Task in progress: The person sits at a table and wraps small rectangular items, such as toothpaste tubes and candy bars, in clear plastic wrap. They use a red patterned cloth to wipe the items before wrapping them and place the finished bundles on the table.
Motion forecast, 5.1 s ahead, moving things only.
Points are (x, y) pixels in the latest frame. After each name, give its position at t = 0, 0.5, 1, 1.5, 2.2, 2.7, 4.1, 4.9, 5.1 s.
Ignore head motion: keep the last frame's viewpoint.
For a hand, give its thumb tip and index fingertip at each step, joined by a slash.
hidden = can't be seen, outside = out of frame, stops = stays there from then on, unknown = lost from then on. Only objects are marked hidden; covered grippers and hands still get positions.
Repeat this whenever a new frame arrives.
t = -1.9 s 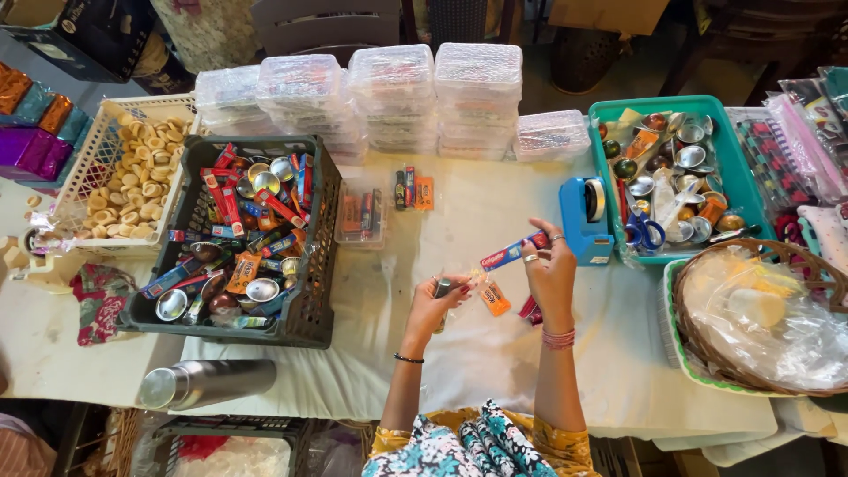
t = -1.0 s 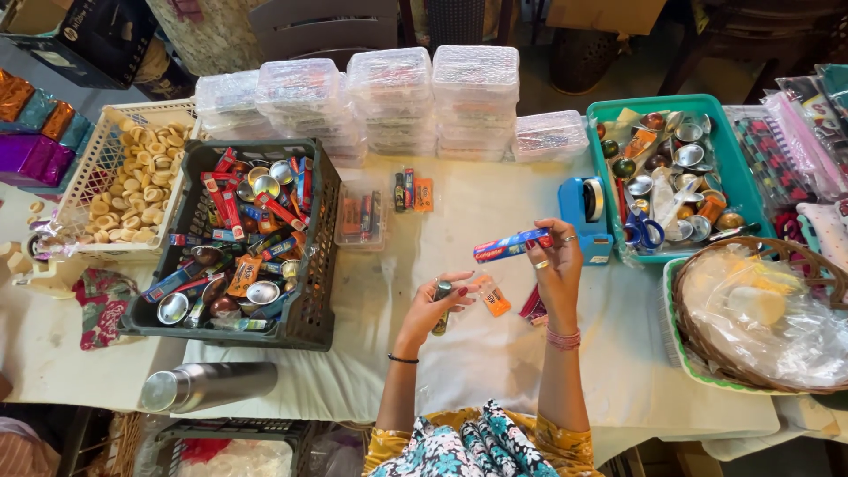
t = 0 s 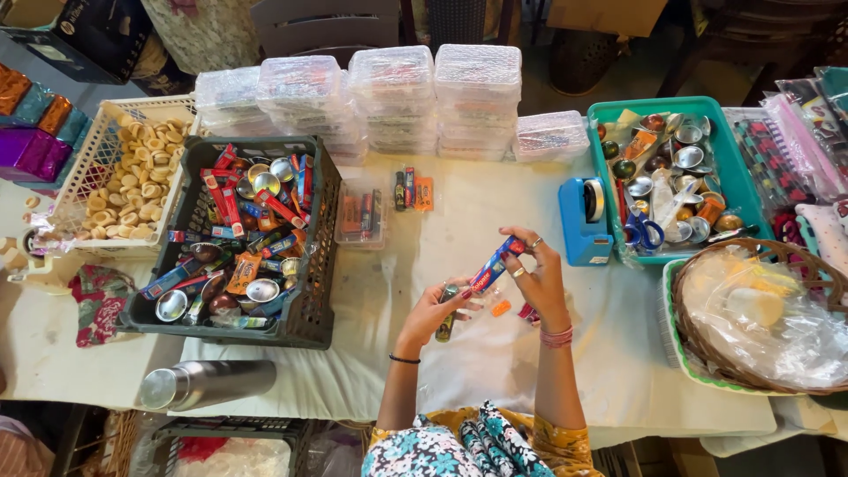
red and blue miniature toothpaste box: (496, 265) (494, 268) (473, 284) (466, 307) (472, 316) (453, 301) (464, 299) (454, 292) (456, 278)
dark miniature bottle with yellow label: (447, 313) (453, 315) (458, 315) (448, 311) (456, 312) (438, 302) (449, 299) (441, 296) (444, 281)
small orange packet: (497, 303) (497, 303) (497, 303) (497, 303) (497, 303) (497, 303) (492, 288) (485, 302) (487, 289)
small clear plastic pouch: (464, 306) (468, 309) (473, 310) (472, 304) (477, 306) (458, 286) (476, 296) (466, 286) (466, 266)
left hand: (465, 291)/(474, 280) (462, 279)/(482, 282) (466, 283)/(478, 281) (445, 270)/(457, 269) (470, 295)/(479, 294) (450, 280)/(453, 272) (469, 311)/(475, 292) (457, 297)/(463, 276) (473, 307)/(477, 292)
right hand: (506, 256)/(504, 232) (501, 253)/(506, 231) (475, 256)/(478, 251) (485, 288)/(472, 275) (495, 291)/(481, 284) (505, 248)/(499, 245) (515, 279)/(503, 277) (493, 280)/(490, 278) (499, 266)/(501, 262)

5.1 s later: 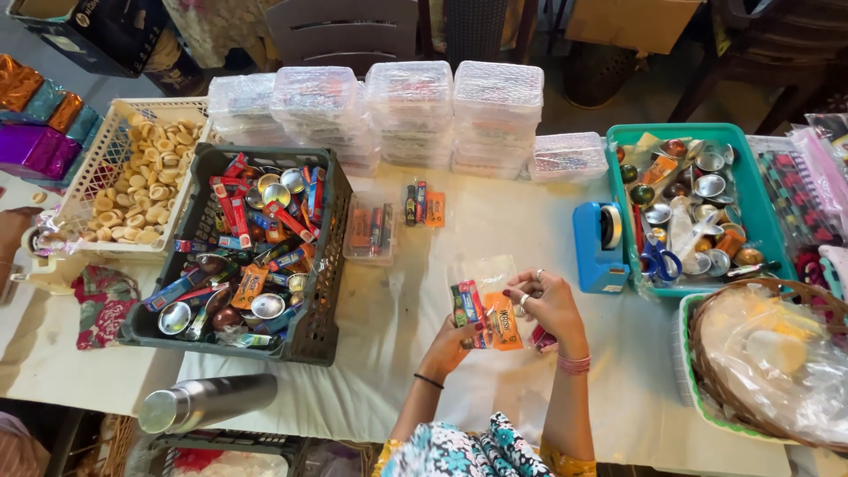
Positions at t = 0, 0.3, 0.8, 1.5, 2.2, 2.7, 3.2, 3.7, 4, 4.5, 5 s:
red and blue miniature toothpaste box: (472, 313) (458, 293) (425, 205) (432, 201) stops
dark miniature bottle with yellow label: (460, 314) (447, 296) (413, 206) (418, 199) (416, 193) (416, 201) stops
small orange packet: (501, 321) (480, 295) (444, 218) (441, 213) stops
small clear plastic pouch: (485, 303) (468, 286) (430, 207) stops
left hand: (481, 328)/(485, 313) (466, 306)/(463, 292) (432, 221)/(435, 218) (432, 204)/(420, 196) (457, 243)/(441, 208) (468, 243)/(431, 221) (459, 264)/(420, 237) (423, 253)/(409, 227) (278, 259)/(270, 259) (282, 252)/(275, 244) (308, 258)/(288, 240)
right hand: (511, 291)/(513, 286) (525, 281)/(529, 272) (550, 290)/(553, 281) (550, 296)/(556, 286) (560, 300)/(567, 290) (560, 299)/(564, 287) (562, 298)/(568, 286) (542, 303)/(538, 299) (547, 298)/(543, 294) (549, 301)/(545, 297) (544, 305)/(539, 301)

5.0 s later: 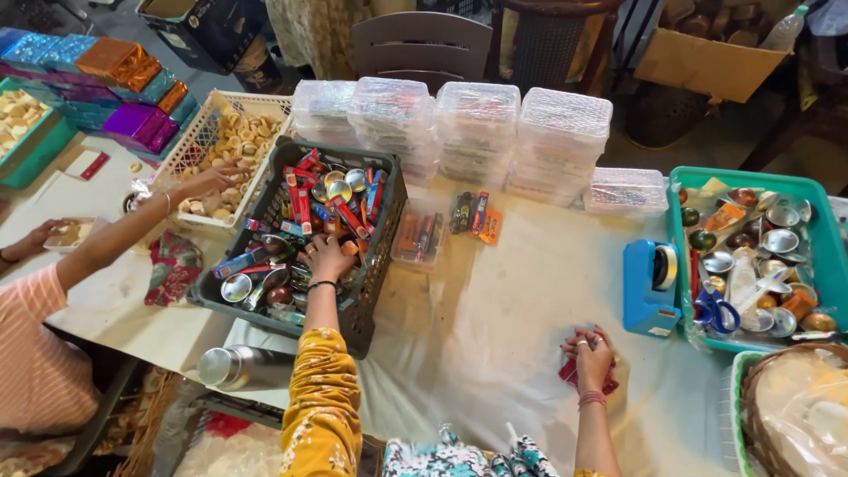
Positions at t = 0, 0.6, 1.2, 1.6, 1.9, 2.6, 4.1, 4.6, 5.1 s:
red patterned cloth: (579, 371) (579, 371) (579, 371) (570, 365) (578, 367) (576, 366) (495, 327) (517, 349) (513, 345)
blue and red miniature toothpaste box: hidden hidden (384, 281) (500, 370) (495, 387) (491, 346) hidden (510, 318) (510, 318)
dark miniature bottle with yellow label: hidden hidden hidden (513, 390) (519, 409) (509, 360) hidden (526, 339) (526, 339)
small orange packet: hidden (345, 247) (387, 321) (497, 403) (499, 419) (490, 378) hidden (472, 336) (495, 349)
left hand: (354, 254)/(338, 235) (356, 255)/(333, 246) (400, 311)/(403, 311) (512, 386)/(510, 387) (512, 401)/(510, 401) (510, 371)/(501, 368) (471, 334)/(510, 323) (445, 321)/(472, 307) (476, 328)/(510, 321)
right hand: (581, 334)/(576, 330) (556, 364)/(555, 357) (564, 380)/(564, 375) (554, 387)/(551, 380) (560, 387)/(557, 381) (560, 387)/(558, 382) (501, 356)/(495, 327) (565, 373)/(553, 348) (497, 370)/(489, 348)

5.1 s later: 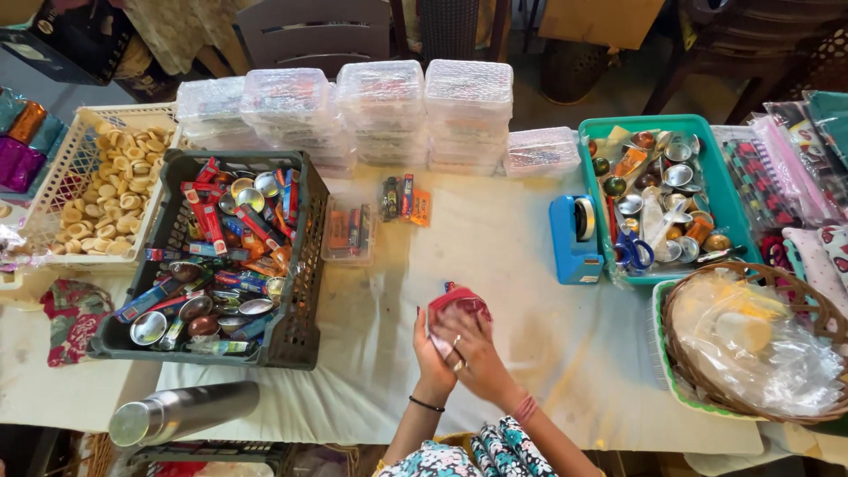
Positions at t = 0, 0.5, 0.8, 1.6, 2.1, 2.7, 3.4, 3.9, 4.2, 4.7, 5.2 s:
red patterned cloth: (458, 318) (443, 303) (479, 300) (459, 309) (450, 333) (454, 336) (455, 306) (467, 305) (493, 300) (486, 292) (492, 291)
small orange packet: (443, 325) (467, 333) (483, 339) (438, 311) (430, 317) (440, 313) hidden hidden hidden (485, 312) (495, 312)
left hand: (421, 309)/(453, 295) (444, 315)/(459, 302) (478, 337)/(466, 317) (439, 305)/(457, 296) (406, 310)/(435, 294) (428, 303)/(444, 293) (424, 312)/(454, 299) (442, 312)/(470, 300) (480, 321)/(467, 305) (477, 321)/(484, 348) (486, 321)/(499, 351)
right hand: (447, 345)/(436, 326) (451, 323)/(445, 293) (482, 305)/(481, 287) (457, 333)/(456, 310) (462, 341)/(448, 329) (462, 340)/(459, 326) (454, 346)/(443, 325) (471, 325)/(477, 294) (494, 312)/(491, 292) (505, 296)/(492, 284) (514, 288)/(507, 280)

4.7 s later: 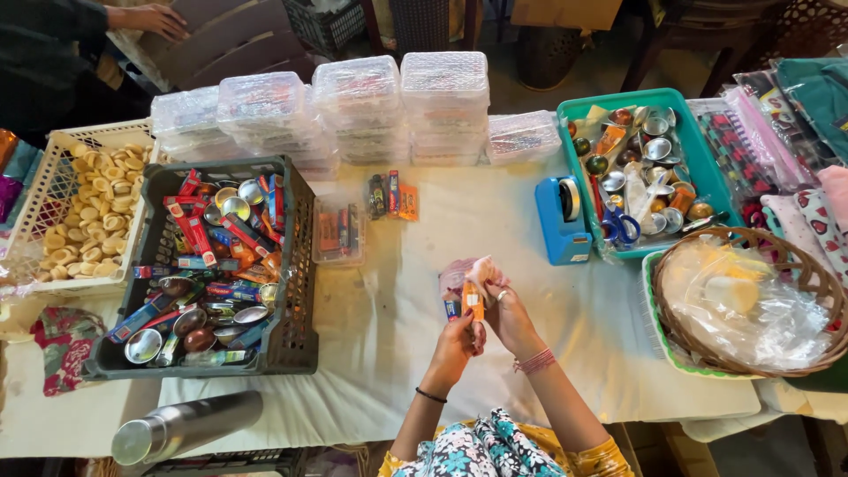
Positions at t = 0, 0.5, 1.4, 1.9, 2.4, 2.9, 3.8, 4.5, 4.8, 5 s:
red patterned cloth: (472, 281) (478, 279) (463, 305) (477, 322) (462, 332) (504, 323) (481, 283) (475, 286) (480, 293) (497, 285)
blue and red miniature toothpaste box: (450, 305) (450, 305) (450, 305) (450, 305) (450, 305) (450, 305) (474, 316) (466, 318) (469, 322) (488, 321)
small orange packet: (472, 301) (481, 299) (466, 294) (460, 308) (420, 305) (377, 330) stops
left hand: (466, 311)/(475, 336) (475, 310)/(490, 338) (464, 312)/(479, 342) (442, 305)/(456, 306) (413, 302)/(425, 295) (428, 316)/(411, 305) (489, 335)/(467, 301) (482, 335)/(456, 297) (476, 338)/(459, 301) (486, 340)/(473, 306)
right hand: (491, 284)/(478, 273) (499, 275)/(492, 268) (475, 305)/(464, 312) (479, 323)/(470, 316) (467, 338)/(457, 334) (511, 322)/(509, 303) (489, 285)/(502, 254) (481, 296)/(479, 265) (482, 302)/(487, 273) (515, 273)/(501, 265)

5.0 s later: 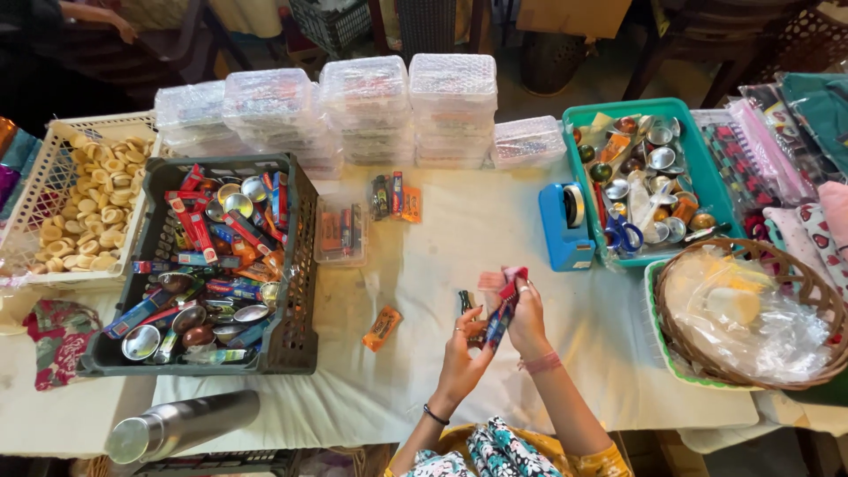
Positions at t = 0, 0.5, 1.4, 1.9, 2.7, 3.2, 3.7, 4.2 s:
red patterned cloth: (502, 286) (496, 295) (470, 322) (493, 293) (476, 314) (497, 305) (506, 299) (502, 312)
blue and red miniature toothpaste box: (500, 321) (499, 312) (449, 301) (484, 336) (481, 328) (494, 341) (498, 331) (482, 304)
left hand: (491, 340)/(479, 306) (493, 333)/(486, 332) (450, 319)/(444, 306) (479, 332)/(491, 339) (484, 347)/(478, 351) (486, 335)/(493, 353) (496, 342)/(495, 333) (481, 331)/(475, 321)
right hand: (521, 274)/(507, 266) (527, 284)/(507, 280) (475, 326)/(464, 308) (498, 294)/(500, 274) (482, 309)/(488, 291) (520, 287)/(496, 280) (530, 284)/(510, 296) (512, 293)/(513, 281)

